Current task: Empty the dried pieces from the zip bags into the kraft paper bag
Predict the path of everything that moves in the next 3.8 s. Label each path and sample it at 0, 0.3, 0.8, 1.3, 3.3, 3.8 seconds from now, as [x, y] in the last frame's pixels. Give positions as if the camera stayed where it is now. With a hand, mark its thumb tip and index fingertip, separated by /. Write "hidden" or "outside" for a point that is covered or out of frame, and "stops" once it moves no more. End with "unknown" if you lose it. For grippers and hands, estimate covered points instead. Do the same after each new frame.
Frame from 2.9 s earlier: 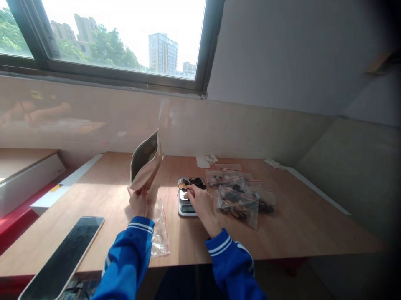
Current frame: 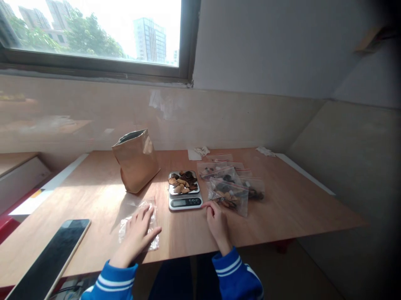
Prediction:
clear zip bag with red seal: [140, 225] [147, 218] [157, 210] [167, 206] [154, 194] [155, 192]
left hand: [156, 224]/[154, 209] [158, 215]/[159, 202] [168, 220]/[167, 199] [169, 221]/[173, 204] [147, 197]/[155, 186] [148, 196]/[151, 187]
right hand: [210, 209]/[202, 209] [203, 210]/[196, 211] [168, 209]/[165, 212] [171, 216]/[172, 218] [193, 189]/[194, 185] [191, 181]/[192, 177]

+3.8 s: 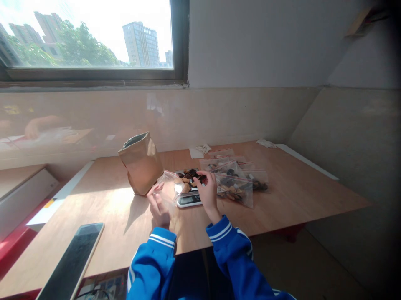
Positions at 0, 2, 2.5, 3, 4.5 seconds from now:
bunch of brown and black dried pieces: [189, 179] [178, 175] [183, 176] [183, 177] [173, 173]
right hand: [196, 178]/[197, 173] [173, 179]/[174, 165] [183, 179]/[180, 172] [178, 185]/[178, 177] [171, 174]/[168, 174]

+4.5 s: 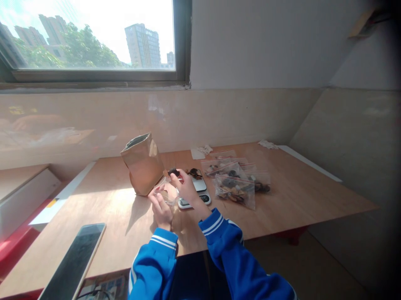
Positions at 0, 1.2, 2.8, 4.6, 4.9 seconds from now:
clear zip bag with red seal: [167, 196] [166, 197] [167, 197] [171, 196] [177, 197]
bunch of brown and black dried pieces: [175, 174] [167, 199] [168, 197] [171, 196] [177, 203]
right hand: [173, 175]/[170, 174] [170, 176]/[167, 179] [170, 186]/[166, 182] [173, 212]/[185, 190] [185, 202]/[189, 189]

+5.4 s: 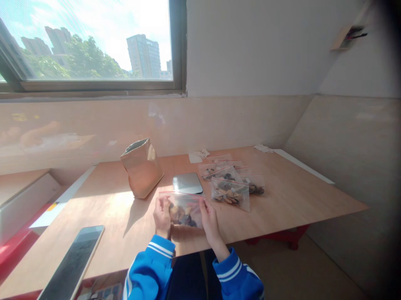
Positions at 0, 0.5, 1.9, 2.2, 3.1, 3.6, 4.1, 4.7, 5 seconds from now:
clear zip bag with red seal: [184, 209] [191, 212] [191, 215] stops
bunch of brown and black dried pieces: [183, 215] [191, 217] [191, 221] stops
left hand: [166, 198]/[169, 199] [174, 200]/[178, 202] [173, 203]/[175, 202] [173, 203]/[175, 203] [176, 203]/[175, 203] [177, 204]/[178, 203] stops
right hand: [201, 199]/[193, 199] [210, 199]/[206, 201] [212, 200]/[207, 201] [212, 200]/[207, 201] [207, 202]/[206, 201] [203, 203]/[202, 200] [202, 204]/[200, 202] [203, 203]/[201, 201] [205, 204]/[202, 198]

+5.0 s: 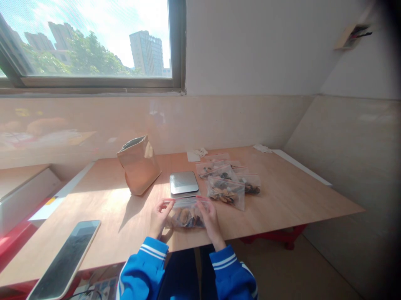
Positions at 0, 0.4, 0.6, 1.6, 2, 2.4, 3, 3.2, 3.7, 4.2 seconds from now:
right hand: [199, 202]/[197, 197] [196, 203]/[194, 200] [196, 203]/[194, 201] [193, 206]/[191, 201] [192, 207]/[191, 208] [192, 207]/[191, 207] [189, 210]/[188, 210] stops

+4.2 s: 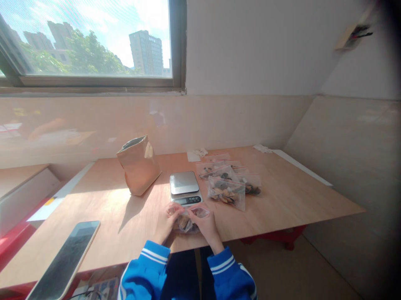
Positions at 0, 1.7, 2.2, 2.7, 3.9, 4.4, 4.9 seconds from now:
kraft paper bag: [139, 166] [139, 166] [139, 166] [139, 166] hidden [148, 169] [149, 168]
clear zip bag with red seal: [185, 219] [185, 218] [185, 218] [230, 201] [224, 200] stops
bunch of brown and black dried pieces: [184, 223] [185, 222] [185, 223] [230, 208] [222, 206] stops
left hand: [183, 209]/[183, 212] [174, 202]/[180, 205] [167, 198]/[180, 203] [168, 200]/[179, 204] unknown
right hand: [189, 210]/[190, 212] [202, 202]/[191, 208] [208, 200]/[191, 209] [242, 180]/[244, 177] [226, 188]/[223, 190] stops

